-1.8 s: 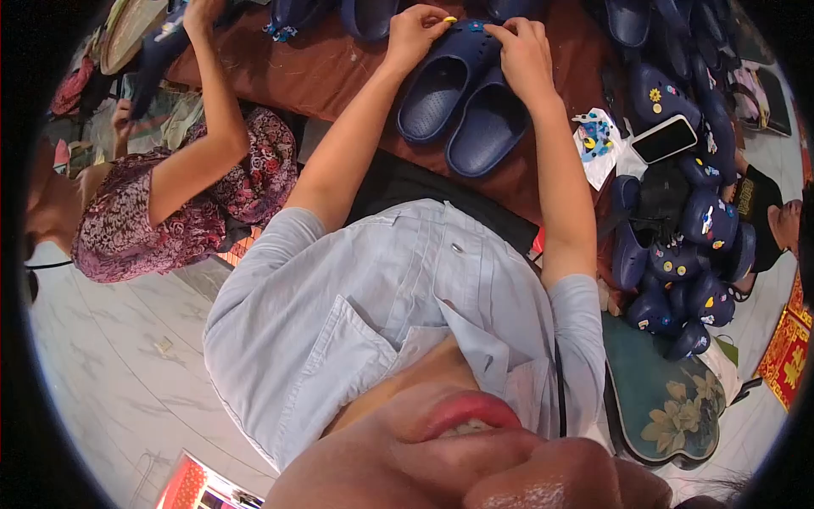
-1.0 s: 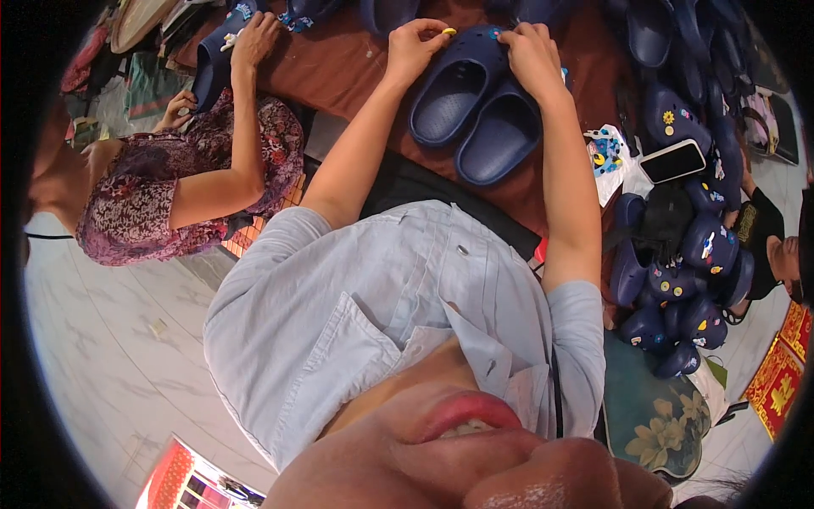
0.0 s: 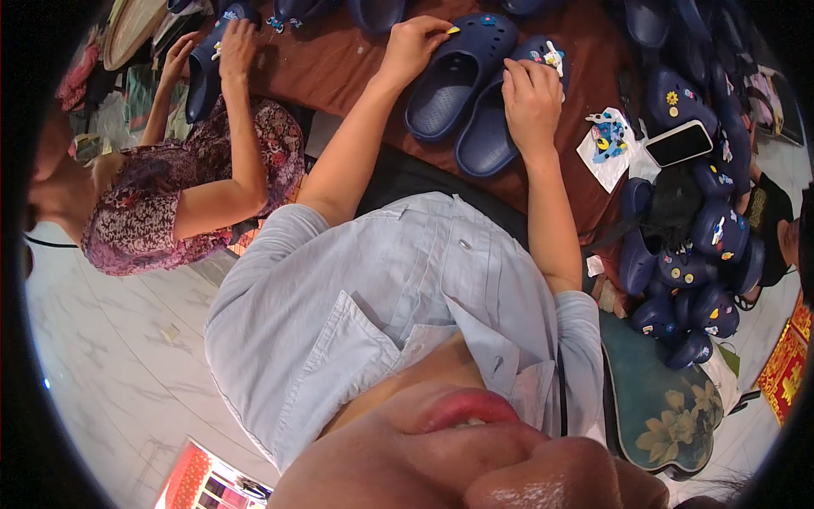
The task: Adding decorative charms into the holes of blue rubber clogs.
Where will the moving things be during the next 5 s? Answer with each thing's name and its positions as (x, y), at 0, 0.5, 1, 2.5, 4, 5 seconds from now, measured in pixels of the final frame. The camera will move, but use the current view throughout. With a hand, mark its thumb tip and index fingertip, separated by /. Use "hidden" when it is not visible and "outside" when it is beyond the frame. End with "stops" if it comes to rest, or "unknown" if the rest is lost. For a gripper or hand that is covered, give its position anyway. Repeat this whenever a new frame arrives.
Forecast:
left hand: (448, 35)/(449, 24) (437, 32)/(454, 28) (427, 41)/(451, 29) (460, 64)/(479, 52) (487, 72)/(485, 63) (503, 70)/(504, 62)
right hand: (505, 76)/(508, 64) (502, 76)/(507, 65) (504, 77)/(509, 65) (624, 501)/outside (553, 66)/(556, 58) (515, 52)/(510, 46)

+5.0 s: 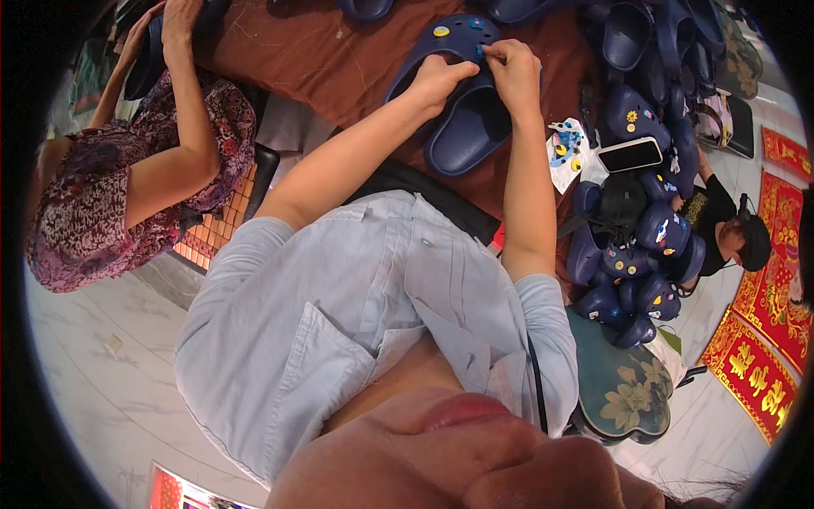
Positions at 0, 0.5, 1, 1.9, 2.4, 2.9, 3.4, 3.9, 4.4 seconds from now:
left hand: (478, 72)/(478, 64) (480, 70)/(481, 64) (472, 69)/(472, 64) (469, 70)/(469, 65) (467, 72)/(470, 66) (466, 63)/(463, 59) (463, 59)/(459, 57) (458, 69)/(454, 66) (462, 67)/(465, 64)
right hand: (490, 56)/(487, 49) (491, 65)/(482, 51) (477, 59)/(473, 49) (490, 65)/(478, 52) (475, 60)/(472, 53) (546, 97)/(544, 86) (574, 155)/(577, 150) (568, 149)/(574, 144) (583, 149)/(591, 146)

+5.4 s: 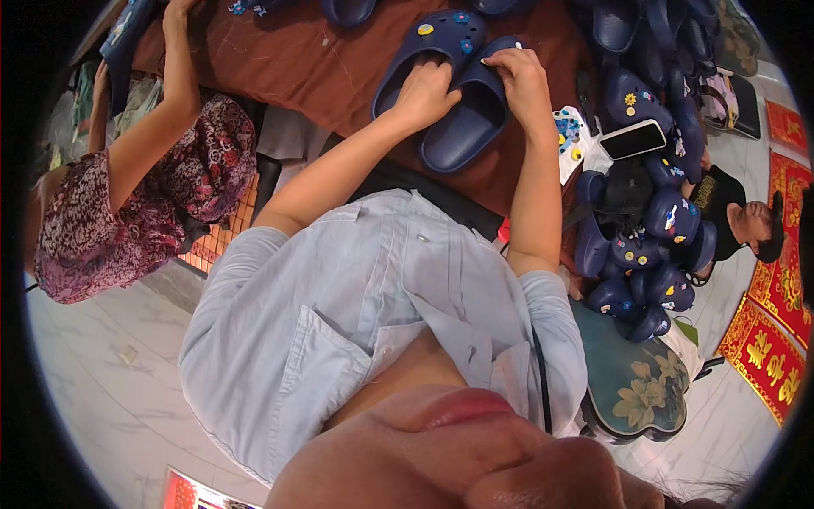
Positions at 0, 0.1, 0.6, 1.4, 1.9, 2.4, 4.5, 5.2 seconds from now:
navy rubber clog: (426, 55) (427, 55) (427, 56) (422, 55) outside hidden hidden hidden
navy rubber clog: (476, 104) (476, 104) (476, 104) (474, 100) (512, 10) hidden hidden hidden
round yellow charm: (425, 29) (425, 29) (425, 29) (427, 29) outside hidden hidden hidden
blue flower charm: (467, 46) (467, 46) (467, 46) (467, 46) outside hidden hidden hidden
small round yellow charm: (485, 61) (486, 62) (486, 66) (476, 62) outside hidden hidden hidden
left hand: (461, 94)/(443, 78) (460, 95)/(444, 80) (458, 96)/(445, 79) (446, 85)/(435, 72) outside unknown
right hand: (500, 68)/(490, 61) (503, 70)/(492, 63) (503, 73)/(490, 66) (521, 141)/(520, 129) (510, 138)/(510, 126) (505, 140)/(507, 129) (498, 149)/(499, 137) (502, 130)/(501, 120)

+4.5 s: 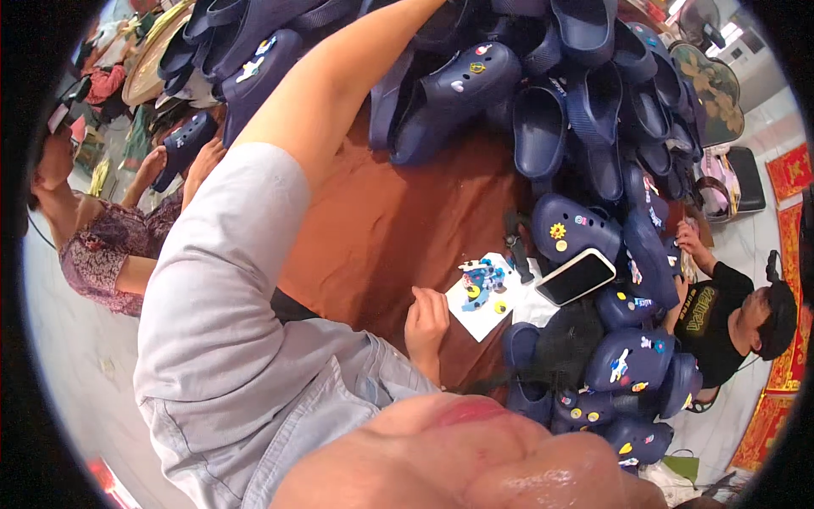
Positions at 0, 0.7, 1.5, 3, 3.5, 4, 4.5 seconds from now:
navy rubber clog: hidden (325, 111) (350, 212) (345, 209) (347, 211) stops
navy rubber clog: hidden (392, 155) (396, 255) (387, 252) (391, 259) (386, 263) (385, 263)
blue and white lettering charm: hidden (439, 89) (407, 217) (407, 217) (407, 217) (407, 217) (408, 210)
white and yellow character charm: hidden (376, 57) (359, 176) stops
small red and white charm: hidden (444, 124) (434, 236) (430, 232) hidden hidden hidden
left hand: outside (357, 123)/(384, 83) (381, 243)/(392, 212) (376, 242)/(389, 211) (372, 249)/(386, 218) (368, 258)/(382, 223) (373, 259)/(385, 224)
right hand: (419, 303)/(418, 291) (428, 284)/(426, 274) (430, 274)/(440, 263) (432, 228)/(442, 231) (445, 236)/(448, 238) (479, 260)/(489, 263) (423, 221)/(452, 212)

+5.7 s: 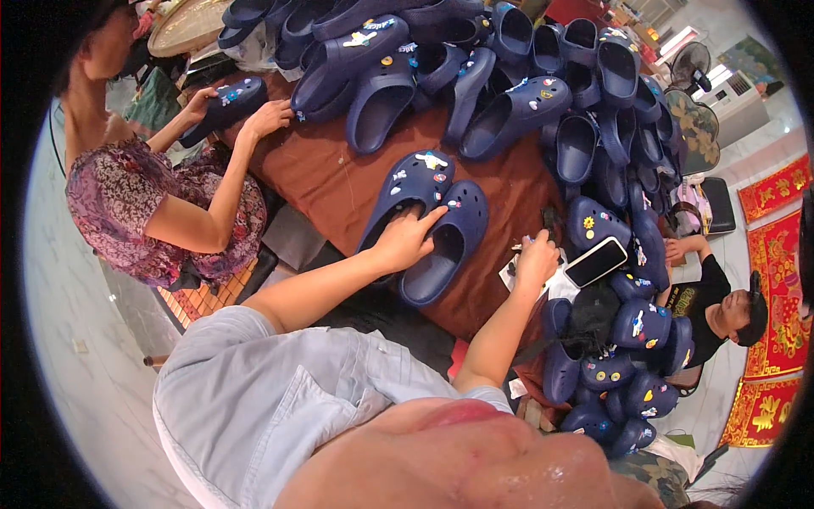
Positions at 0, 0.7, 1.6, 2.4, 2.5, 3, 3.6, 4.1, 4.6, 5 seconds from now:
white and yellow character charm: (431, 160) (431, 160) (510, 189) hidden hidden hidden hidden hidden hidden hidden
left hand: (430, 241)/(446, 206) (433, 235)/(450, 202) (438, 239)/(454, 206) (437, 207)/(436, 199) (441, 203)/(441, 194) (433, 224)/(441, 201) (438, 223)/(443, 203) (437, 222)/(442, 201) (449, 222)/(429, 198) (447, 237)/(433, 203)
right hand: (529, 239)/(541, 240) (453, 160)/(454, 147) (509, 200)/(515, 187) (501, 203)/(505, 196) (480, 189)/(482, 177) (449, 185)/(443, 173) (454, 191)/(458, 185) (447, 205)/(448, 191) (524, 258)/(528, 248) (477, 208)/(481, 199)

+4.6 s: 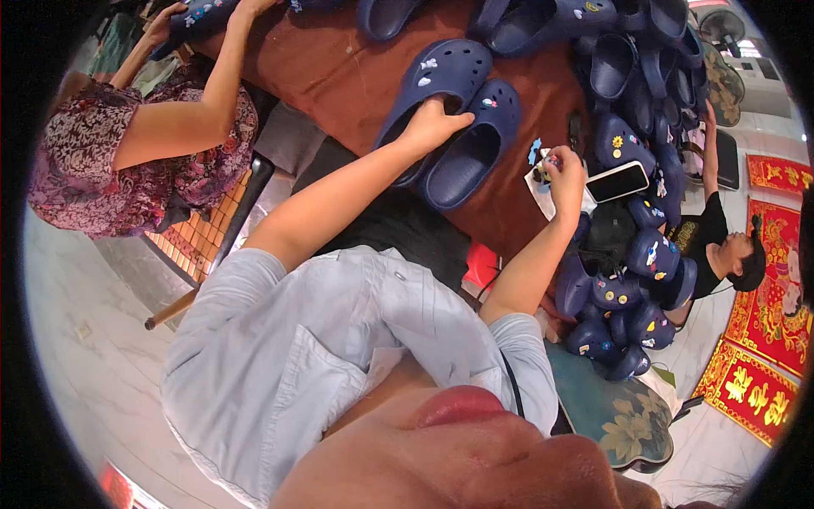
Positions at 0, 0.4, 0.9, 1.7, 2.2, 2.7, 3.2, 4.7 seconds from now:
navy rubber clog: (432, 102) (428, 98) (427, 100) (434, 99) (420, 114) (421, 109) (422, 110) (442, 112)
small pale blue charm: (424, 80) (424, 80) (424, 80) (424, 80) (409, 75) (396, 71) hidden hidden
left hand: (473, 119)/(448, 92) (469, 134)/(452, 98) (463, 135)/(455, 98) (442, 145)/(442, 116) (437, 76)/(411, 79) (394, 64)/(401, 74) (408, 47)/(411, 54) (458, 62)/(465, 78)
right hand: (545, 164)/(551, 155) (503, 107)/(508, 98) (476, 101)/(486, 102) (549, 156)/(558, 158) (428, 106)/(452, 68) (438, 96)/(449, 73) (435, 96)/(447, 75) (435, 104)/(469, 73)

